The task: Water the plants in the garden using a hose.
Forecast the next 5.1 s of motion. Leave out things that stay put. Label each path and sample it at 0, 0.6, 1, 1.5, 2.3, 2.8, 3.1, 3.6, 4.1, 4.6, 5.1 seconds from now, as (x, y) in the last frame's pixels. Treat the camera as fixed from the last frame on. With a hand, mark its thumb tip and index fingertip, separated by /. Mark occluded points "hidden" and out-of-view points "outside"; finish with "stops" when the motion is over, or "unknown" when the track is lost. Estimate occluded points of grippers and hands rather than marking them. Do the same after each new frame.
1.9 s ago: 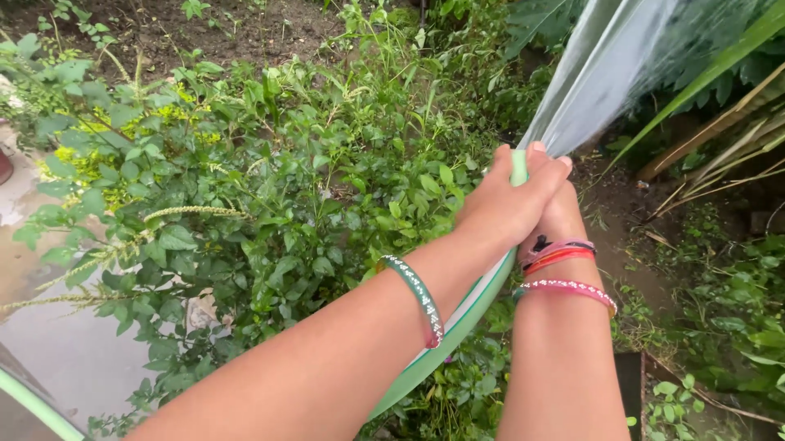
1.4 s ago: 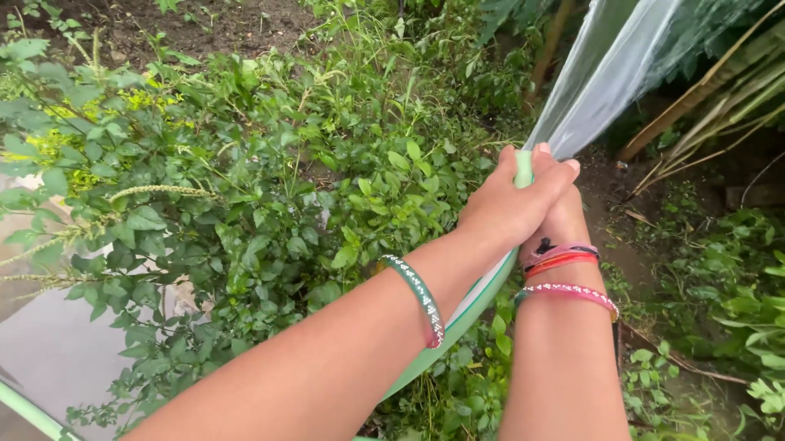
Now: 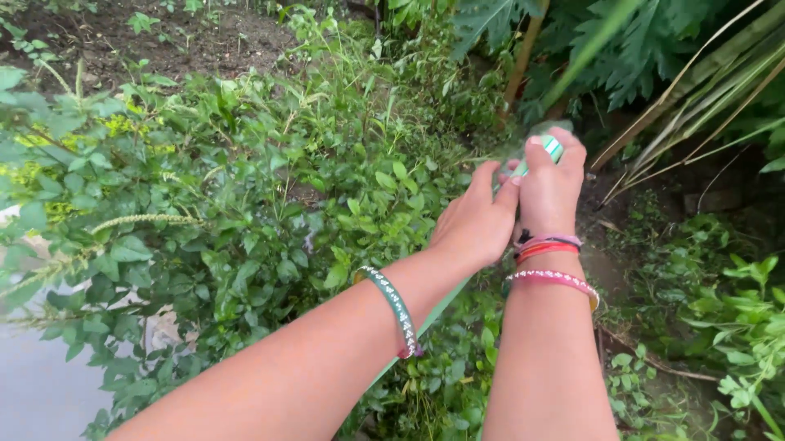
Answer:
light green garden hose: (446, 304) (446, 260) (472, 262) (467, 288) (555, 344) (587, 409) (583, 413) (525, 358) (444, 324) (500, 330) (555, 410)
left hand: (514, 181)/(491, 164) (539, 106)/(477, 113) (591, 138)/(525, 102) (592, 173)/(539, 128) (775, 302)/(724, 239) outside/(752, 304) outside/(741, 297) (718, 286)/(648, 213) (575, 176)/(525, 135) (637, 237)/(580, 179) (732, 288)/(637, 207)
right hand: (535, 140)/(551, 131) (567, 84)/(564, 84) (555, 100)/(535, 107) (566, 133)/(545, 137) (734, 241)/(695, 243) outside/(743, 326) outside/(744, 327) (635, 222)/(605, 226) (495, 192)/(482, 198) (595, 178)/(570, 189) (689, 229)/(652, 238)

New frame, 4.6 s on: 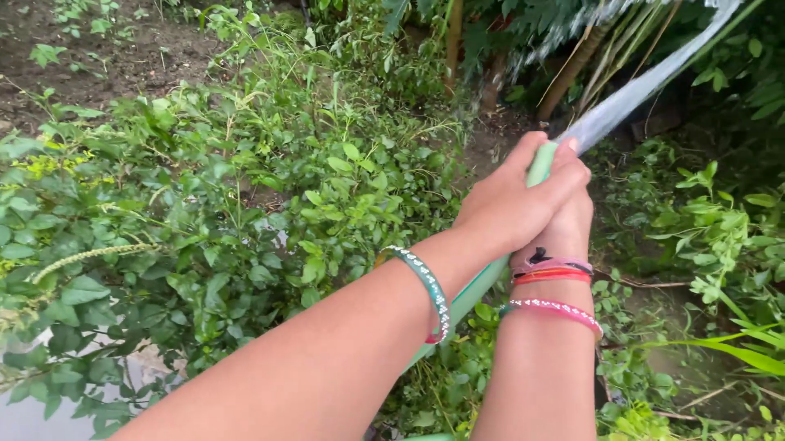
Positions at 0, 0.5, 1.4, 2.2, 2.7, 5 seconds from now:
light green garden hose: (478, 288) (539, 349) (547, 346) (681, 107) outside outside
left hand: (582, 174)/(527, 129) (669, 203)/(581, 146) (654, 196)/(596, 161) outside unknown
right hand: (539, 126)/(519, 141) (630, 158)/(600, 172) (629, 170)/(598, 177) outside unknown

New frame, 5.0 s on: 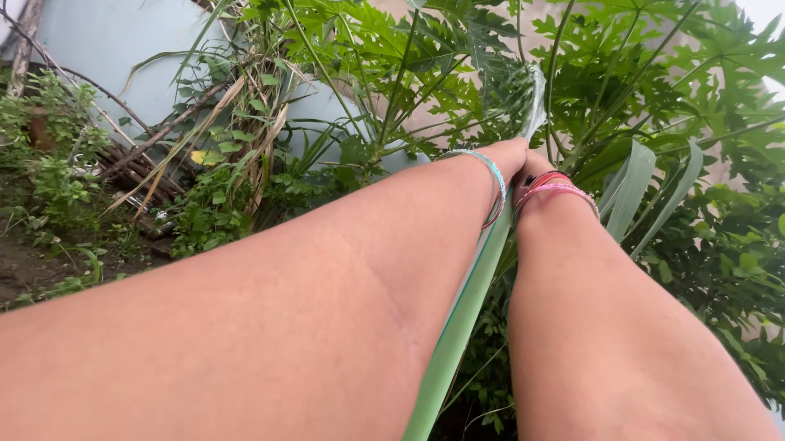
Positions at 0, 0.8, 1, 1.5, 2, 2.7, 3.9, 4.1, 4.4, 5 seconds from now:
light green garden hose: (476, 282) (343, 293) (272, 315) (172, 367) (100, 407) outside outside outside outside outside
left hand: (541, 141)/(541, 161) (386, 180)/(383, 200) (334, 202)/(320, 217) (223, 266)/(210, 266) (134, 295)/(124, 299) (104, 289)/(73, 293) (267, 393)/(248, 388) (249, 380)/(248, 372) (220, 370)/(203, 362) (138, 349)/(127, 349)
right hand: (595, 256)/(571, 270) (375, 180)/(363, 189) (328, 208)/(318, 217) (251, 264)/(236, 271) (158, 294)/(156, 298) (107, 316)/(118, 326) (263, 396)/(273, 390) (242, 389)/(246, 384) (205, 367)/(199, 366) (130, 342)/(134, 350)

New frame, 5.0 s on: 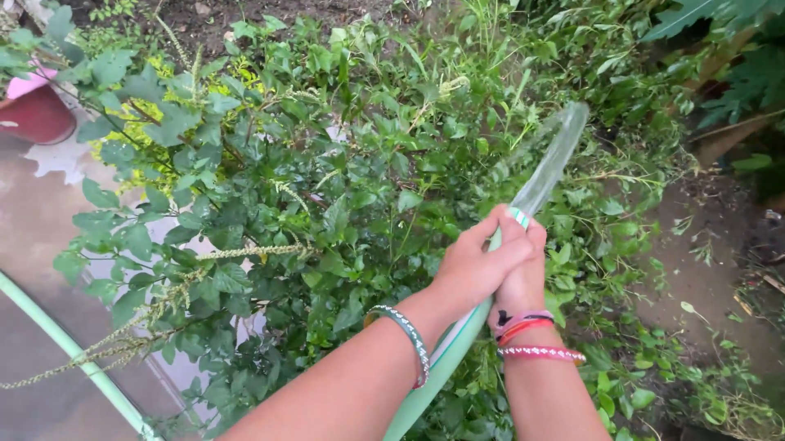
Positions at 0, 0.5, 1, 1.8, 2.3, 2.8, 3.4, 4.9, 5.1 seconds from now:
light green garden hose: (456, 343) (478, 346) (571, 430) outside outside outside outside (517, 414) (511, 406)
left hand: (530, 248)/(500, 211) (569, 241)/(516, 211) (744, 334)/(683, 264) outside outside/(776, 271) (774, 329)/(769, 293) (721, 321)/(708, 277) (548, 273)/(565, 264) (535, 268)/(551, 262)
right hand: (510, 215)/(509, 215) (568, 219)/(531, 224) (703, 299)/(672, 292) outside outside (779, 306)/(736, 268) (729, 297)/(700, 263) (563, 255)/(537, 253) (550, 254)/(528, 253)

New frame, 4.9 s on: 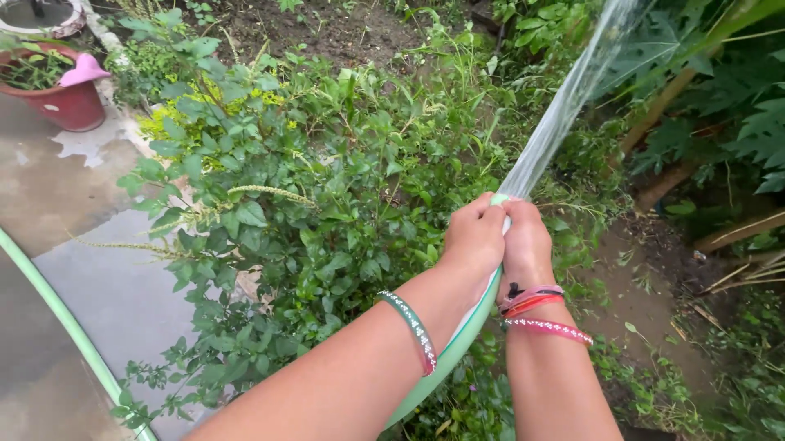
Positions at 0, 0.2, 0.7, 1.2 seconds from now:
light green garden hose: (470, 326) (466, 324) (473, 339) (522, 368)
left hand: (499, 207)/(513, 205) (491, 209)/(504, 208) (506, 232)/(519, 236) (578, 263)/(585, 258)
right hand: (512, 201)/(494, 203) (504, 204)/(488, 206) (518, 227)/(498, 231) (594, 260)/(571, 260)

